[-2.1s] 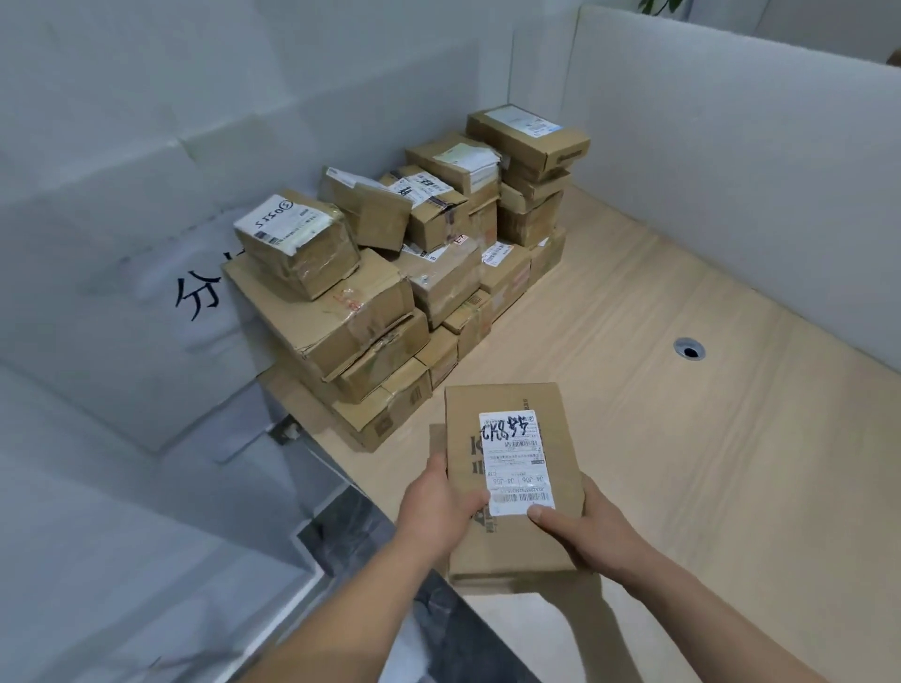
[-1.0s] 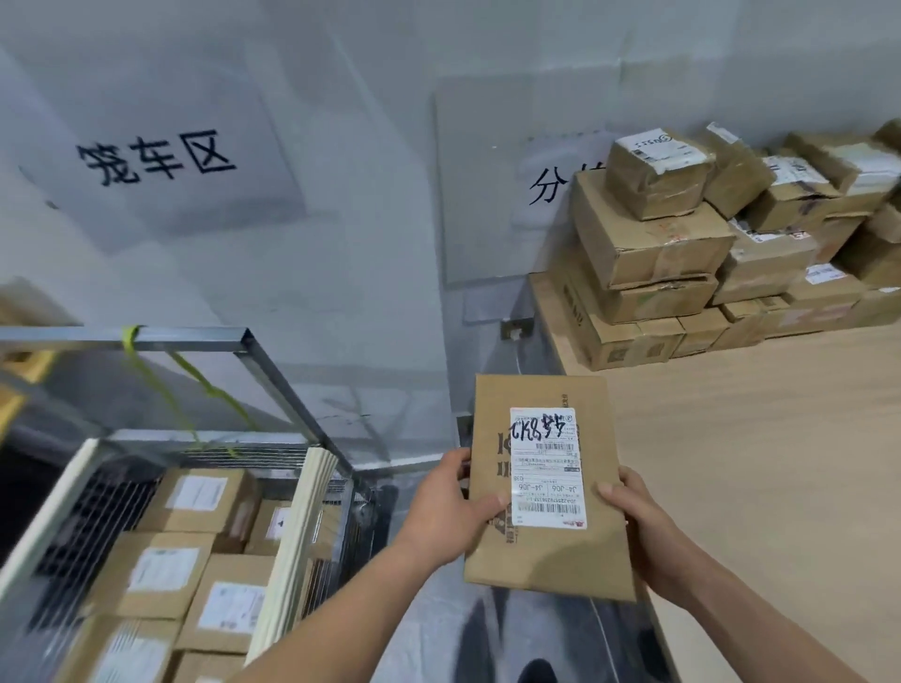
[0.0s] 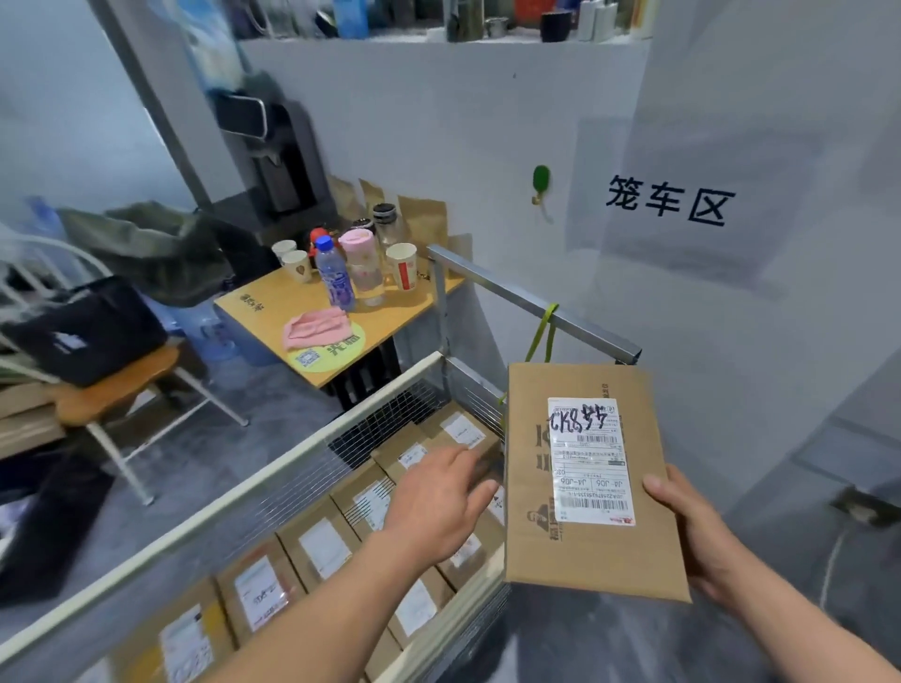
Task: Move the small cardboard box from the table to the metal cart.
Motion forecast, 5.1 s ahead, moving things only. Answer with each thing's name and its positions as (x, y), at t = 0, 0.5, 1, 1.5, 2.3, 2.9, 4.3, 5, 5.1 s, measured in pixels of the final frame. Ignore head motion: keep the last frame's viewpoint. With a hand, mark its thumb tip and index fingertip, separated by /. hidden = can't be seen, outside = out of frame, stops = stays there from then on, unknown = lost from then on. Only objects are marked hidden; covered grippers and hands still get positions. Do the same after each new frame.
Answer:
flat cardboard box with black print and scribbled label: (591, 476) (525, 456) (472, 429) (450, 430) (491, 463) (504, 470) (508, 479) stops
left hand: (493, 477)/(480, 455) (448, 484)/(427, 468) (402, 453)/(390, 451) (402, 453)/(391, 457) (455, 485)/(460, 495) (475, 492)/(479, 502) (482, 505)/(486, 501) (476, 506)/(476, 495) (473, 505)/(475, 494)
right hand: (643, 495)/(623, 464) (567, 449)/(552, 435) (499, 412)/(495, 403) (472, 412)/(469, 411) (503, 446)/(505, 448) (516, 454)/(514, 465) (516, 474)/(505, 453) (519, 482)/(513, 461) (516, 483)/(512, 458)

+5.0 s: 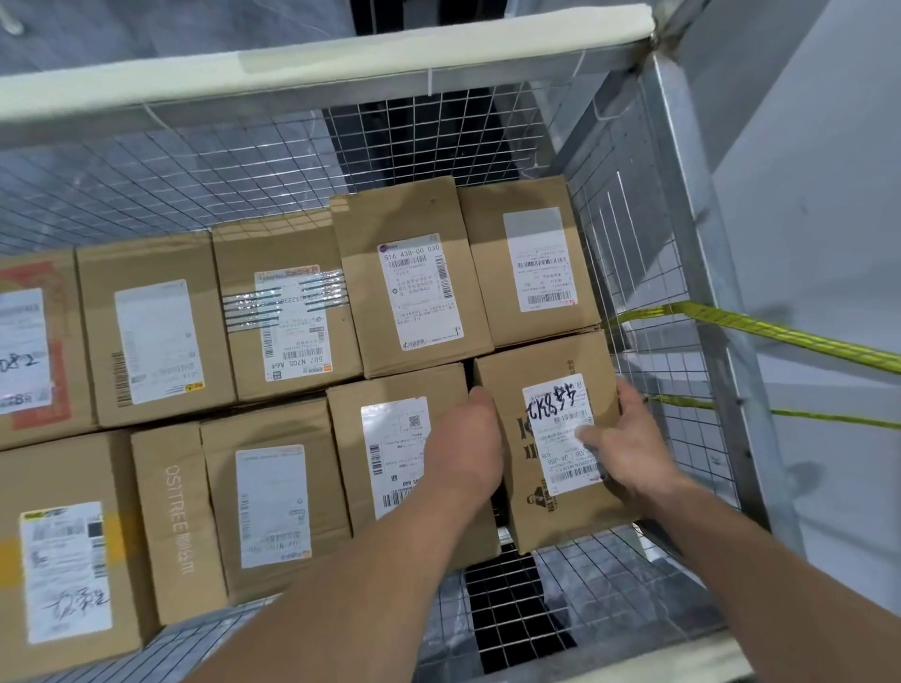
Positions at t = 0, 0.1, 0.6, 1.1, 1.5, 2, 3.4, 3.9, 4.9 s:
flat cardboard box with black print and scribbled label: (560, 437) (555, 437) (544, 440) (567, 511) (567, 511) (567, 511) hidden hidden hidden
left hand: (475, 434)/(487, 419) (470, 434)/(486, 420) (458, 449)/(446, 426) (220, 440)/(191, 278) unknown
right hand: (579, 436)/(593, 384) (572, 437)/(597, 378) (549, 443)/(573, 422) (474, 409)/(562, 333) unknown

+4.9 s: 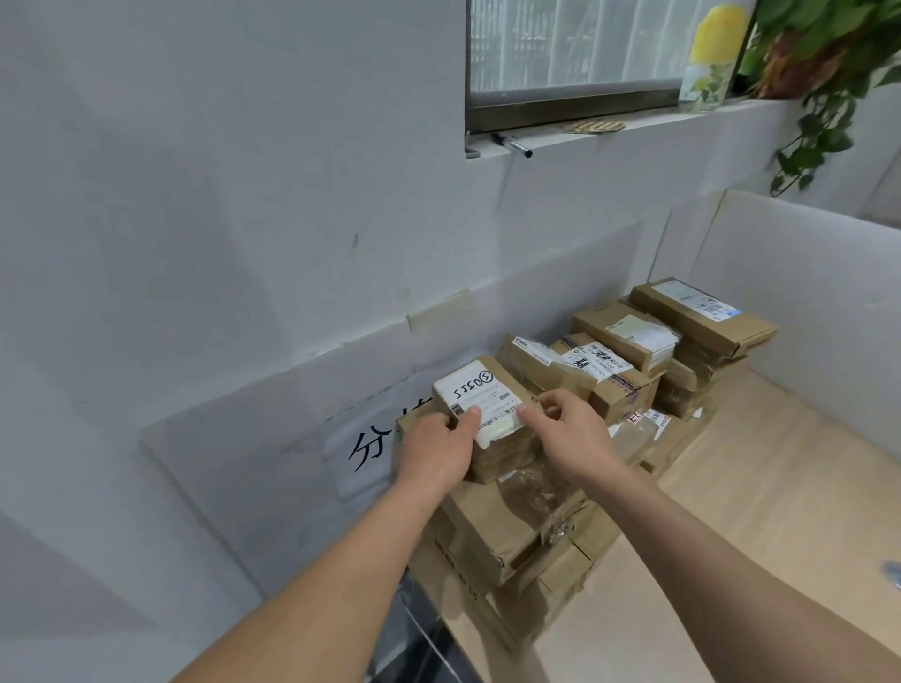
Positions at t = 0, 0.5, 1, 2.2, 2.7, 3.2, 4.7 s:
small cardboard box marked 2250: (486, 411) (490, 391) (491, 395) (457, 425) (449, 416) (425, 437) hidden
small cardboard box with white printed label: (543, 369) (543, 369) (539, 379) (532, 410) (546, 406) (536, 419) outside
left hand: (471, 406)/(469, 436) (481, 391)/(454, 390) (489, 379)/(455, 383) (436, 433)/(426, 413) (429, 436)/(414, 408) (406, 468)/(378, 401) unknown
right hand: (517, 402)/(534, 398) (550, 379)/(563, 379) (547, 371)/(572, 362) (561, 394)/(558, 403) (573, 434)/(558, 393) (557, 449)/(554, 385) outside

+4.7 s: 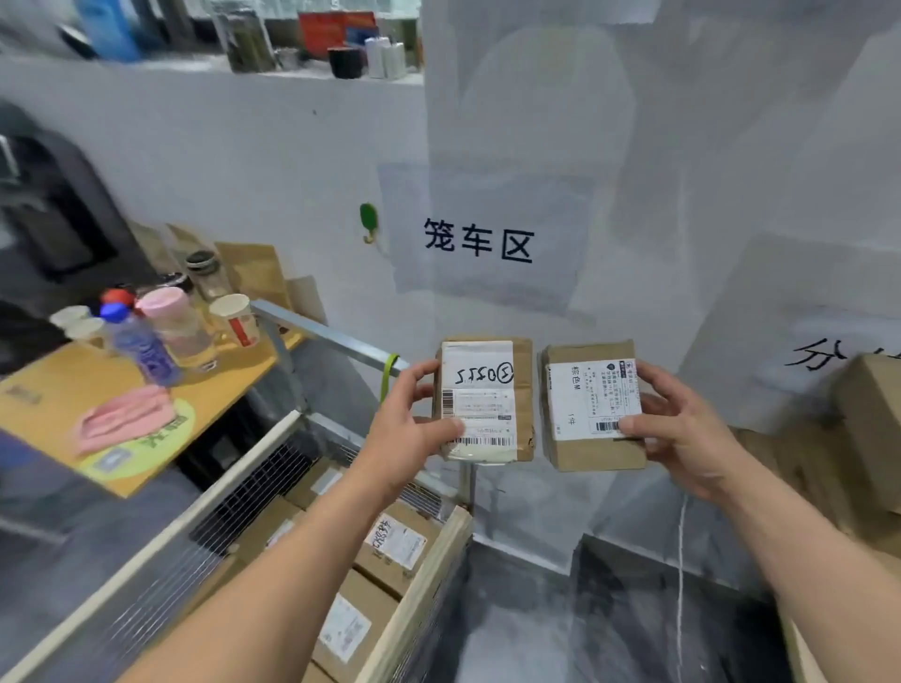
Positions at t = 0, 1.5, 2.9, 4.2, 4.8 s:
small cardboard box marked 2250: (484, 399) (140, 468) (277, 506) hidden (296, 506)
small cardboard box with white printed label: (593, 404) (240, 420) (318, 477) (324, 472) (324, 472)
left hand: (462, 426)/(446, 366) (140, 502)/(97, 479) (275, 530)/(263, 525) (257, 469)/(244, 447) (499, 492)/(480, 442)
right hand: (608, 435)/(610, 366) (265, 421)/(242, 396) (331, 467)/(328, 456) (299, 469)/(320, 452) (529, 495)/(543, 468)

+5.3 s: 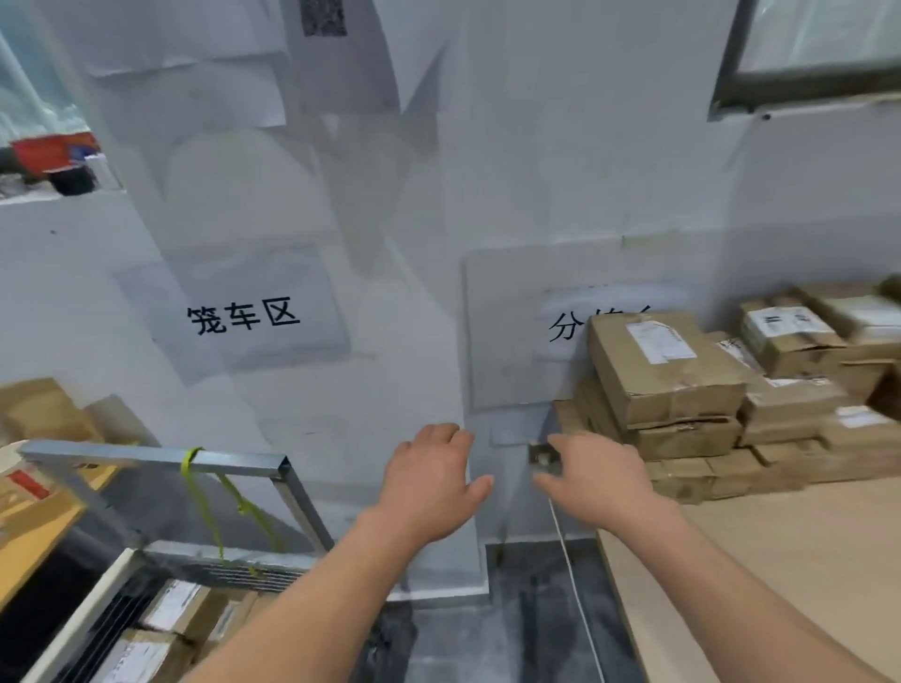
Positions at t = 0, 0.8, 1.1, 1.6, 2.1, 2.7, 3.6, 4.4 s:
small cardboard box with purple tape stripe: (790, 335) (790, 335) (790, 335) (790, 335) (786, 328) (780, 311) (764, 317) (744, 317)
worn cardboard box with green and white label: (853, 314) (853, 314) (853, 314) (853, 314) (853, 314) (853, 314) (844, 312) (824, 336)
left hand: (490, 469)/(468, 429) (665, 384)/(648, 366) (712, 343)/(697, 331) (752, 334)/(752, 330) (775, 329)/(770, 332) (774, 317)/(751, 298) (756, 308)/(742, 289) (728, 298)/(735, 289)
right hand: (534, 470)/(547, 455) (723, 407)/(742, 401) (767, 378)/(793, 371) (770, 350)/(809, 341) (764, 348)/(817, 335) (778, 319)/(811, 315) (820, 316)/(894, 297) (860, 333)/(853, 336)

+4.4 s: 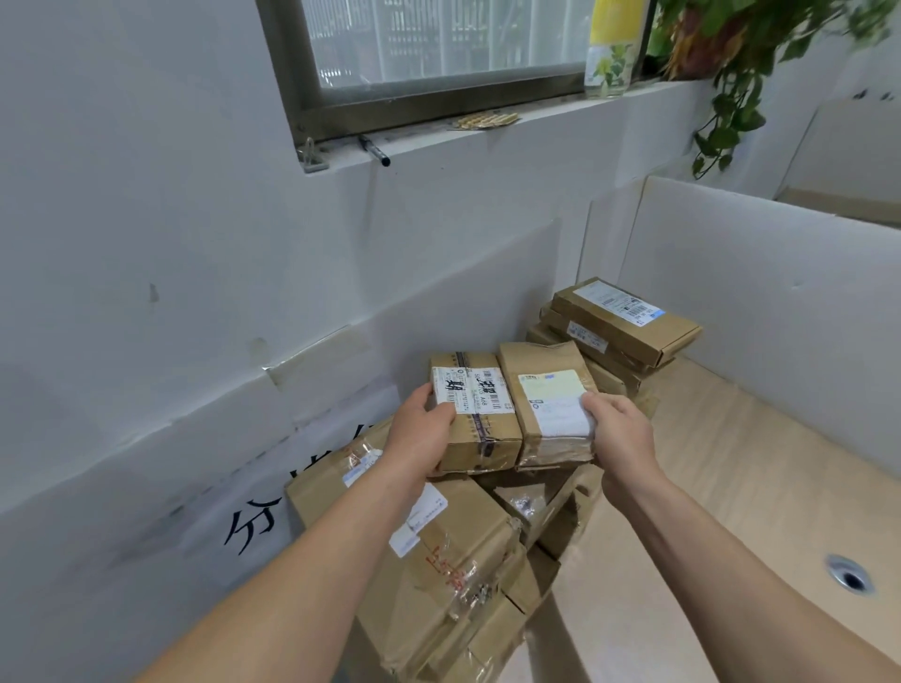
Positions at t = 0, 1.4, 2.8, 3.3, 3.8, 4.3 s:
small cardboard box with purple tape stripe: (473, 410) (310, 523) hidden hidden hidden hidden
worn cardboard box with green and white label: (550, 401) (498, 460) hidden hidden hidden hidden
left hand: (450, 404)/(450, 382) (261, 616)/(228, 496) unknown
right hand: (583, 399)/(578, 402) (544, 496)/(525, 418) unknown

